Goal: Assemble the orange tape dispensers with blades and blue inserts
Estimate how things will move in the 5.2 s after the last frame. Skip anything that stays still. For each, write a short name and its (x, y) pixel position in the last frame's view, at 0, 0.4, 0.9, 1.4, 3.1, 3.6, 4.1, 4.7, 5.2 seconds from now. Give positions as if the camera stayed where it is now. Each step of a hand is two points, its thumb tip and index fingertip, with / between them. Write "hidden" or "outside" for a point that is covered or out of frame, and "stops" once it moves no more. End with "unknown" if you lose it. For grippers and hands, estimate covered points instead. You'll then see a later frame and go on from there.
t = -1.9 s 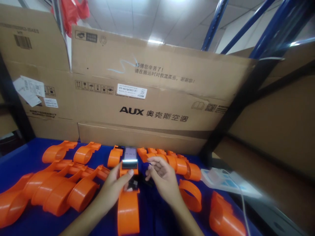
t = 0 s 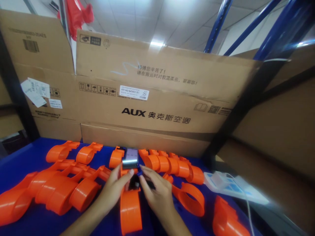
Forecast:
orange tape dispenser: (130, 204) (130, 203) (127, 209) (127, 211) (124, 210) (123, 202) (131, 191) (139, 179) (135, 176)
blue plastic insert: (140, 173) (139, 175) (139, 177) (138, 179) (132, 176) (126, 164) (127, 165) (127, 167) (126, 173)
left hand: (134, 169)/(133, 167) (134, 170)/(133, 169) (136, 178)/(135, 161) (138, 176)/(141, 168) (132, 174)/(136, 163) (119, 162)/(134, 161) unknown
right hand: (142, 177)/(138, 169) (142, 178)/(137, 167) (150, 170)/(144, 159) (142, 171)/(143, 168) (153, 168)/(160, 183) unknown

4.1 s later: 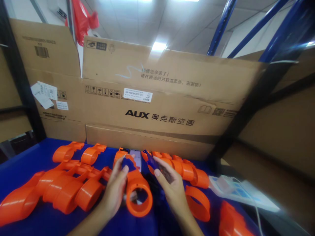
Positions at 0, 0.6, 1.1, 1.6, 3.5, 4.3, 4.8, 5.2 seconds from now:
orange tape dispenser: (135, 192) (143, 181) (139, 178) (139, 167) hidden (104, 150) (106, 153) (103, 158)
blue plastic insert: (131, 166) (131, 168) (130, 174) hidden hidden hidden hidden hidden
right hand: (154, 168)/(154, 157) (149, 172)/(149, 162) (145, 179)/(147, 160) (144, 182)/(146, 165) (168, 162)/(159, 164) (168, 162)/(160, 168) stops

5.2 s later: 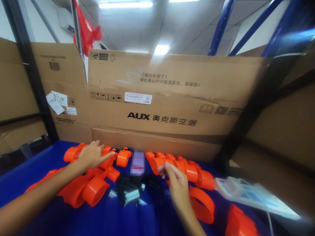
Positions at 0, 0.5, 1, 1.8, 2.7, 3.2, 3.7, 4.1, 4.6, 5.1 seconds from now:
orange tape dispenser: hidden (93, 154) (102, 141) (139, 190) (120, 175) (122, 180) (123, 186) (126, 193) stops
silver metal blade: hidden hidden hidden hidden hidden (138, 188) (145, 168) (150, 163) stops
left hand: (112, 152)/(105, 149) (102, 152)/(101, 145) (104, 145)/(102, 139) (146, 169)/(149, 172) (123, 157)/(125, 165) (127, 161)/(128, 163) (129, 161)/(127, 162) (133, 166)/(132, 166) (132, 165)/(134, 167) (133, 165)/(134, 169)
right hand: (166, 162)/(159, 168) (166, 162)/(159, 169) (165, 162)/(159, 165) (155, 164)/(152, 163) (142, 195)/(135, 192) (145, 186)/(143, 189) (150, 170)/(149, 163) (155, 165)/(155, 162) stops

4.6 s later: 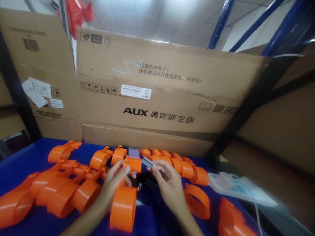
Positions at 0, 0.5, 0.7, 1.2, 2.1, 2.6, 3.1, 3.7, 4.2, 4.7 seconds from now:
orange tape dispenser: (125, 200) (125, 200) (124, 201) (122, 201) (127, 200) (126, 201) (129, 203) (118, 187) (120, 192) (121, 194)
silver metal blade: (149, 163) (149, 163) (149, 164) (147, 166) (141, 159) (142, 161) (138, 162) (126, 151) (129, 153) (130, 154)
left hand: (130, 166)/(131, 167) (131, 166)/(131, 169) (131, 166)/(132, 169) (131, 166)/(133, 168) (132, 166)/(133, 165) (133, 167)/(135, 174) (136, 172)/(138, 175) (122, 157)/(122, 167) (126, 161)/(125, 167) (127, 162)/(126, 165)
right hand: (152, 166)/(153, 163) (153, 167)/(152, 163) (154, 168)/(152, 163) (153, 168)/(151, 163) (153, 168)/(151, 160) (154, 169)/(150, 163) (148, 175)/(143, 168) (148, 183)/(147, 183) (144, 194)/(143, 192) (150, 191)/(149, 189)

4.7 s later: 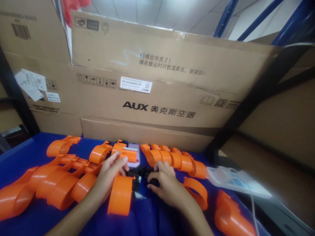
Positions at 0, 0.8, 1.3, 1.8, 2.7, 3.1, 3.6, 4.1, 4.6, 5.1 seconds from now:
orange tape dispenser: (121, 187) (122, 188) (122, 188) (123, 188) (131, 200) (133, 202) (128, 200) stops
black roller: hidden hidden hidden hidden (142, 162) (141, 164) (134, 162) stops
left hand: (127, 156)/(126, 159) (129, 157)/(127, 160) (128, 158)/(127, 159) (129, 159)/(127, 158) (137, 168)/(136, 161) (140, 173)/(139, 162) (136, 167)/(135, 165) stops
right hand: (150, 185)/(149, 182) (137, 192)/(143, 200) (138, 187)/(140, 195) (135, 185)/(135, 181) (151, 168)/(151, 165) (150, 170)/(148, 164) (157, 168)/(155, 170) (158, 192)/(158, 192) (159, 187)/(158, 187) (153, 167)/(154, 166)

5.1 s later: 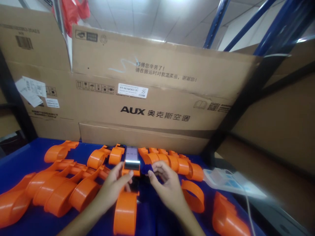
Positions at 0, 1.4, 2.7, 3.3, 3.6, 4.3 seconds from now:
orange tape dispenser: (126, 205) (127, 204) (124, 205) (123, 212) stops
blue plastic insert: (151, 170) (144, 170) (146, 173) (139, 182) (139, 181) (136, 176)
left hand: (134, 170)/(133, 168) (134, 171)/(133, 169) (134, 170)/(136, 167) (137, 178)/(140, 167) (137, 178)/(141, 169) (136, 174)/(138, 167)
right hand: (150, 170)/(151, 169) (144, 174)/(146, 165) (148, 171)/(146, 165) (142, 173)/(142, 171) (140, 173)/(145, 175) (144, 170)/(143, 167)

